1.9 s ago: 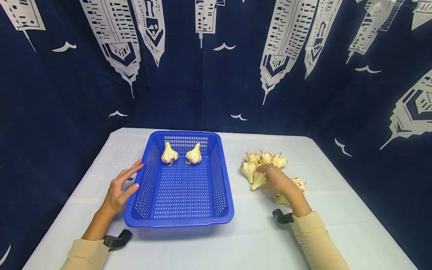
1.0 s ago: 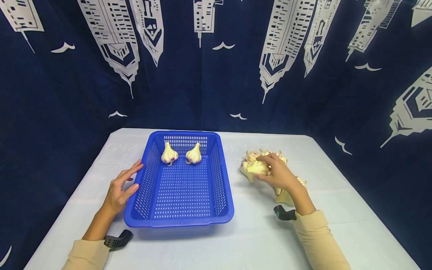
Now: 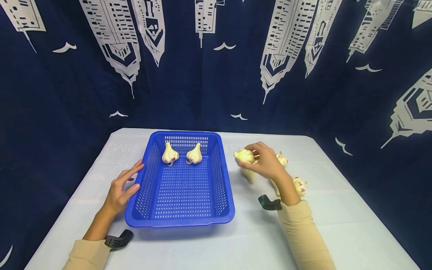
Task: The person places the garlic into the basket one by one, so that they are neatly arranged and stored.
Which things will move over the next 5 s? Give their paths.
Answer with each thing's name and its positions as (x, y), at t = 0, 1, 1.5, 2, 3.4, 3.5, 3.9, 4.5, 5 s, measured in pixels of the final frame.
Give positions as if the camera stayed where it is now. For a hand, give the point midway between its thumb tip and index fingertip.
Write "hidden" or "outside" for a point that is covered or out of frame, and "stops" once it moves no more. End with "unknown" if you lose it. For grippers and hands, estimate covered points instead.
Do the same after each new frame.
white garlic bulb: (246, 157) (215, 142) (206, 142) (201, 145) (201, 157) stops
white garlic bulb: (194, 156) (194, 156) (194, 156) (194, 156) (191, 154) (190, 155) (187, 154) stops
right hand: (248, 157) (221, 140) (210, 140) (206, 142) (207, 156) (207, 155) (206, 153) (207, 155) (207, 151)

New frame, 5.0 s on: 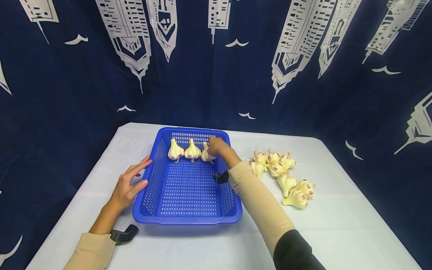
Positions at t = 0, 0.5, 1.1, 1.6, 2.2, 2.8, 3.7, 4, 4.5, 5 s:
right hand: (215, 149) (216, 144) (219, 140) (222, 141) (227, 144) (245, 155) (292, 177) (304, 188) (305, 200) (303, 200)

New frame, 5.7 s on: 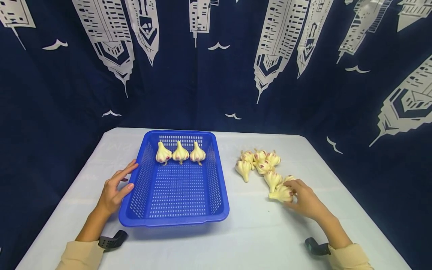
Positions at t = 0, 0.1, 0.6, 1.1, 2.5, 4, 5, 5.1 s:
white garlic bulb: (283, 194) (283, 193) (281, 189) (276, 183) (250, 163) (220, 140) (193, 131) (190, 132)
right hand: (289, 194) (289, 193) (285, 189) (278, 182) (254, 164) (226, 141) (200, 132) (197, 132)

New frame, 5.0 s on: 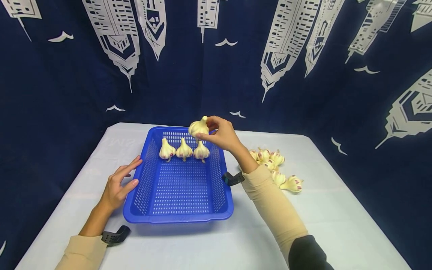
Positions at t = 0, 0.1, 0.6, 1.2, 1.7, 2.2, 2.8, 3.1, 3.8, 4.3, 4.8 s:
white garlic bulb: (199, 129) (195, 130) (190, 128) (174, 135) (162, 143) (160, 154) (162, 163) stops
right hand: (205, 130) (202, 130) (195, 128) (179, 133) (168, 143) (166, 154) (168, 160) (169, 161) (169, 152) (173, 139) (187, 133)

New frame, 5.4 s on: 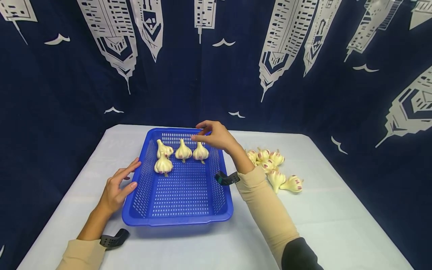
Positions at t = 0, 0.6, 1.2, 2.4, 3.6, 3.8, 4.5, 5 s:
right hand: (199, 134) (215, 140) (231, 148) (254, 152) (283, 169) (284, 173) (281, 177) (280, 177)

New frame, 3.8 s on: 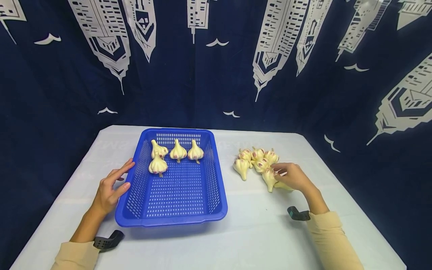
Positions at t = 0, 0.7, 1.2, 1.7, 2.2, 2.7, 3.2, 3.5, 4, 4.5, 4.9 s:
white garlic bulb: (270, 178) (269, 177) (269, 176) (271, 170) (267, 165) (262, 164) (253, 161) (247, 160) (240, 155) (226, 149) (214, 148)
right hand: (278, 172) (275, 176) (275, 175) (276, 171) (272, 165) (266, 162) (261, 160) (254, 160) (247, 151) (233, 148) (222, 147)

